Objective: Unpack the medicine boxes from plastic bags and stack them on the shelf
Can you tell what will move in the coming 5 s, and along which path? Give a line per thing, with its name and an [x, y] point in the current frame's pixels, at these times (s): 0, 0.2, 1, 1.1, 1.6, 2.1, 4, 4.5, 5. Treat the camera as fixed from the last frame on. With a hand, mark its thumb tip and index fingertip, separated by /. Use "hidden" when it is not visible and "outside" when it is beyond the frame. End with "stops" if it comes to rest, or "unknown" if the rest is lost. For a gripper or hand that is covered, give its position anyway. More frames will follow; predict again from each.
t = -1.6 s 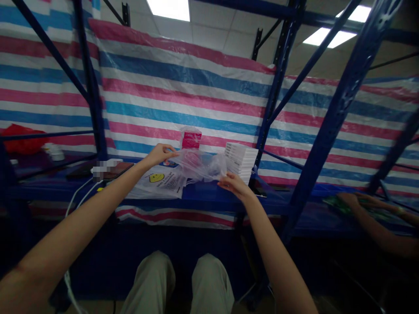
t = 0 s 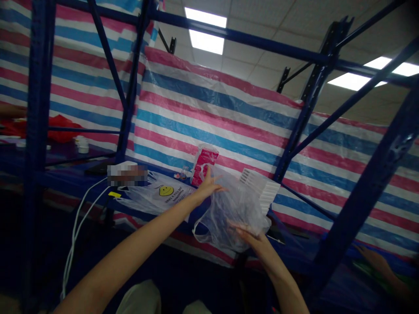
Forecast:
translucent plastic bag: [234, 212] [210, 183] [176, 190] [178, 191] [170, 194] [173, 199] [163, 191] stops
translucent plastic bag: hidden hidden hidden hidden hidden hidden hidden [233, 183] [224, 173]
left hand: [224, 187]/[208, 166] [201, 165]/[193, 145] [165, 182]/[166, 181] [161, 188]/[168, 185] [144, 203]/[153, 183] [162, 222]/[172, 207] [243, 181]/[243, 177] [239, 181]/[238, 174] [223, 181]/[221, 165]
right hand: [238, 229]/[230, 224] [210, 198]/[206, 196] [198, 200]/[195, 188] [195, 200]/[193, 198] [191, 210]/[187, 202] [168, 185]/[173, 176] unknown

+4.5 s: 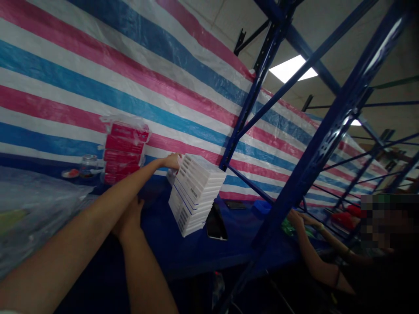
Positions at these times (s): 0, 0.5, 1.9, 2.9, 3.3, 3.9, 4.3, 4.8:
translucent plastic bag: [173, 173] [150, 165] [119, 238] [81, 244] [83, 261] [119, 252] [127, 245] [100, 279]
pink and white medicine box: hidden [151, 171] [111, 253] [74, 281] stops
left hand: [180, 170]/[181, 160] [145, 178]/[145, 151] [117, 214]/[130, 215] [46, 174]/[56, 162] [74, 300]/[97, 296] [69, 232]/[93, 224] [113, 207]/[123, 202] [38, 279]/[63, 269]
right hand: [107, 209]/[112, 200] [138, 199]/[133, 198] [142, 218]/[140, 212] [150, 244]/[149, 231] [145, 269]/[128, 261] [165, 249]/[163, 244] [161, 225]/[160, 219] [132, 252]/[146, 222]

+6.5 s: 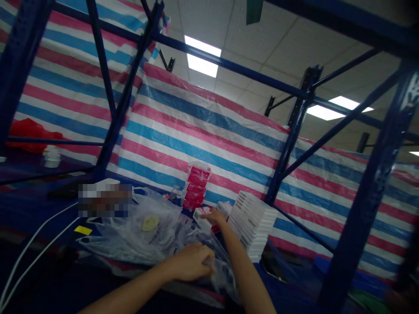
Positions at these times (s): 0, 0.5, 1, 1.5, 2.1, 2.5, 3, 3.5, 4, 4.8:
translucent plastic bag: [216, 266] [218, 223] outside [232, 271] [235, 266] [241, 296] [241, 277] [211, 220] [154, 218] [154, 225]
left hand: [210, 268]/[211, 267] [217, 198]/[218, 201] [233, 223]/[241, 228] [193, 209]/[197, 211] [230, 280]/[226, 287] [233, 282]/[233, 283] [200, 220]/[193, 227] [186, 156]/[190, 155] unknown

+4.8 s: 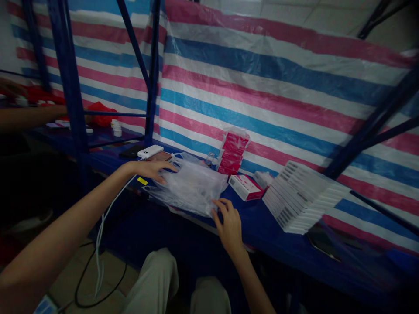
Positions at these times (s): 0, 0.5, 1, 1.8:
left hand: [165, 181]/[177, 172] [192, 182]/[197, 178] [195, 174]/[200, 170] [263, 194]/[254, 177]
right hand: [217, 209]/[214, 201] [198, 181]/[202, 174] [203, 180]/[204, 173] [263, 198]/[271, 192]

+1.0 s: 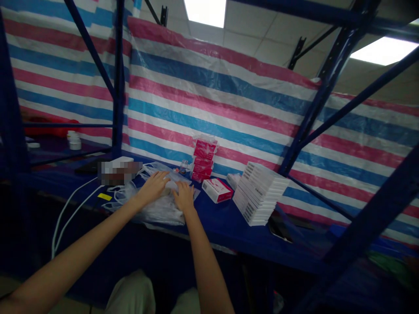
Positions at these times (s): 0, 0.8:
left hand: [165, 182]/[171, 178] [231, 194]/[225, 179]
right hand: [174, 188]/[175, 181] [229, 198]/[236, 191]

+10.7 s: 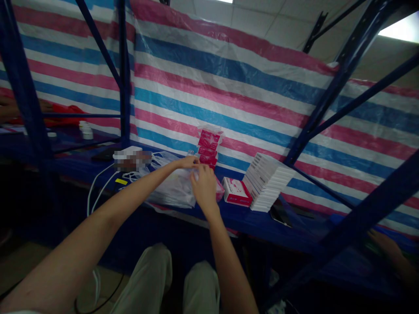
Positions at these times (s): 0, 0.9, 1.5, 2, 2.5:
translucent plastic bag: [211, 183] [207, 190] [209, 191] [209, 190] [207, 192]
pink and white medicine box: [217, 190] [209, 185] stops
left hand: [199, 168]/[198, 168] [202, 170]/[203, 167] [198, 172]/[201, 169] [213, 175]/[219, 177] [202, 173]/[203, 175]
right hand: [196, 173]/[199, 166] [220, 196]/[217, 192] [220, 203]/[216, 194] [221, 199]/[218, 191] [218, 201]/[222, 190]

